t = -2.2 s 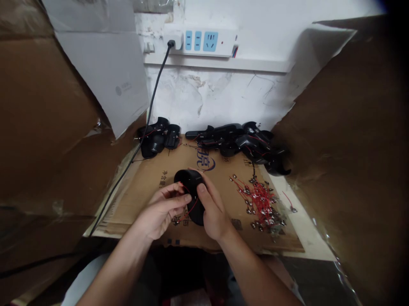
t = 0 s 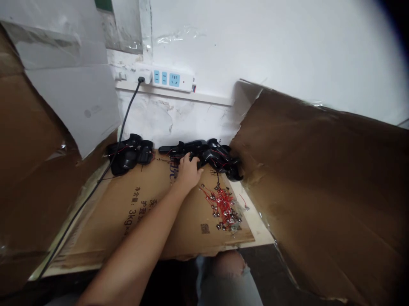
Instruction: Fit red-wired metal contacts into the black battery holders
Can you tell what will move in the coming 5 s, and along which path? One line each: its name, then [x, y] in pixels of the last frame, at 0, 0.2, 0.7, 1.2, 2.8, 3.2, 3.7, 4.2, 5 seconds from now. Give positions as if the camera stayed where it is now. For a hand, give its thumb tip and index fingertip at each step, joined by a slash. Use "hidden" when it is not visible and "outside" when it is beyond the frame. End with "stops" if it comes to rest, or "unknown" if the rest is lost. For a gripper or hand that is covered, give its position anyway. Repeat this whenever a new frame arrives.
black battery holder: [194, 160] [191, 163] [153, 209] [161, 211] [112, 189] [100, 199] [106, 201] [90, 205] [86, 208]
black battery holder: hidden hidden [226, 167] [237, 169] [142, 190] [125, 185] [130, 187] [117, 189] [111, 198]
black battery holder: hidden hidden hidden [215, 166] [202, 177] [150, 189] [157, 188] [139, 188] [133, 188]
black battery holder: hidden hidden hidden hidden hidden [208, 169] [218, 168] [160, 190] [152, 185]
left hand: [201, 169]/[201, 161] [197, 166]/[194, 159] [158, 179]/[155, 192] [167, 217]/[157, 200] [135, 199]/[140, 181] [142, 195]/[146, 184] [158, 206]/[156, 200] [137, 208]/[138, 196] [153, 208]/[165, 190]

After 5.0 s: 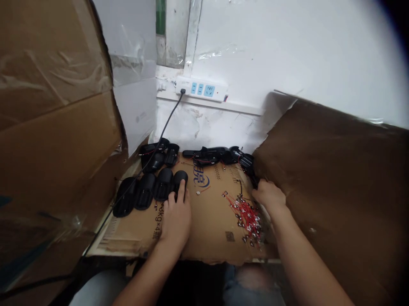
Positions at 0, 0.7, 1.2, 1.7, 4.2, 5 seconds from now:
black battery holder: [125, 196] [125, 196] [125, 196] [125, 196] [173, 191] [199, 200]
black battery holder: [254, 179] [218, 218] [191, 196] [197, 193] stops
left hand: [180, 206]/[190, 190] [216, 224]/[215, 192] [200, 209]/[188, 184] [204, 218]/[188, 201] [169, 203]/[172, 198] [190, 201]/[194, 197]
right hand: [256, 190]/[259, 186] [215, 203]/[222, 211] [209, 190]/[206, 189] [210, 187]/[210, 186] [183, 194]/[183, 199] [212, 192]/[189, 212]

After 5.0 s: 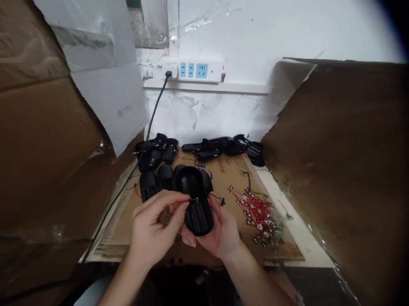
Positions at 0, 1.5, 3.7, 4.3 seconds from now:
black battery holder: [195, 201] [201, 201] [202, 199] [201, 209]
red-wired metal contact: [190, 201] [191, 209] [189, 201] [189, 215]
left hand: [183, 203]/[187, 199] [189, 204]/[197, 202] [187, 201]/[186, 198] [184, 208]/[195, 208]
right hand: [209, 191]/[183, 215] [216, 193]/[194, 185] [210, 197]/[197, 183] [206, 193]/[191, 206]

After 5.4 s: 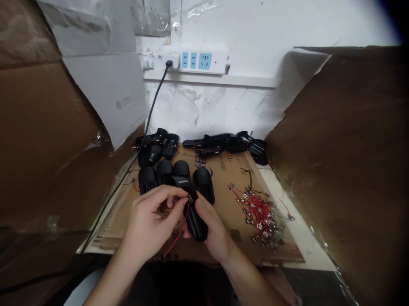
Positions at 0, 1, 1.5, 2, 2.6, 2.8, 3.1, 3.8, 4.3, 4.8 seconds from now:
black battery holder: [192, 211] [183, 223] hidden hidden hidden hidden hidden hidden hidden hidden
black battery holder: [204, 184] [204, 184] [204, 184] [204, 184] [202, 187] [205, 187] [196, 181] [202, 205] [199, 206] [201, 189]
red-wired metal contact: [180, 229] [170, 256] hidden hidden hidden hidden hidden hidden hidden hidden
red-wired metal contact: [235, 192] [235, 192] hidden hidden [229, 189] [231, 188] [202, 192] [190, 197] [174, 194] [176, 187]
left hand: [182, 198]/[187, 196] [174, 210]/[179, 198] unknown
right hand: [196, 198]/[179, 197] [201, 201]/[179, 206] [228, 177]/[223, 173] [228, 184]/[227, 172] [232, 183]/[231, 185] [234, 175]/[232, 175] [202, 192]/[197, 191] [198, 202]/[186, 199] [207, 193]/[203, 179] [197, 201]/[203, 195]

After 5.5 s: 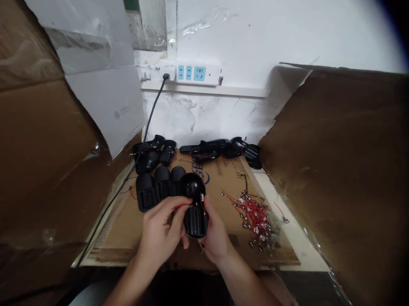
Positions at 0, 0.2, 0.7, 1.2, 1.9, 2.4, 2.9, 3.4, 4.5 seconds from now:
black battery holder: [177, 178] [177, 178] [177, 178] [177, 178] [177, 178] [177, 178] [177, 178] [177, 178] [187, 190]
red-wired metal contact: [188, 206] [189, 206] [189, 206] [189, 209] [187, 208] [179, 199] [183, 205] [185, 206] hidden
left hand: [186, 209]/[192, 203] [186, 210]/[192, 205] [187, 211]/[194, 205] [187, 214]/[194, 206] [186, 212]/[193, 209] [195, 207]/[187, 209] [195, 209]/[191, 213] [196, 210]/[191, 213] [191, 210]/[195, 207]
right hand: [203, 193]/[181, 207] [203, 193]/[182, 210] [206, 193]/[186, 200] [210, 194]/[192, 201] [210, 196]/[188, 198] [201, 202]/[184, 203] [201, 202]/[185, 207] [202, 203]/[187, 208] [229, 194]/[232, 198]

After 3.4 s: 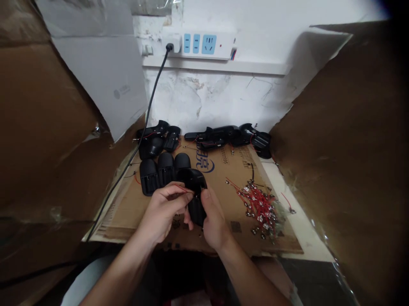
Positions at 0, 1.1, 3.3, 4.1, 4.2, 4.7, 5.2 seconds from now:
black battery holder: [182, 164] [189, 176] [193, 190] [197, 190] [197, 190] [198, 190] [201, 193]
red-wired metal contact: [233, 184] [233, 184] [188, 189] [189, 193] [189, 193] [191, 194] [194, 193]
left hand: [197, 195]/[193, 198] [192, 196]/[197, 193] [185, 191]/[189, 188] [184, 194]/[194, 190] [185, 195]/[196, 190] [189, 195]/[198, 191] [195, 194]/[200, 194]
right hand: [203, 188]/[188, 193] [232, 182]/[235, 185] [202, 185]/[196, 186] [206, 187]/[196, 181] [206, 187]/[195, 180] [207, 188]/[196, 178] [209, 192]/[197, 180]

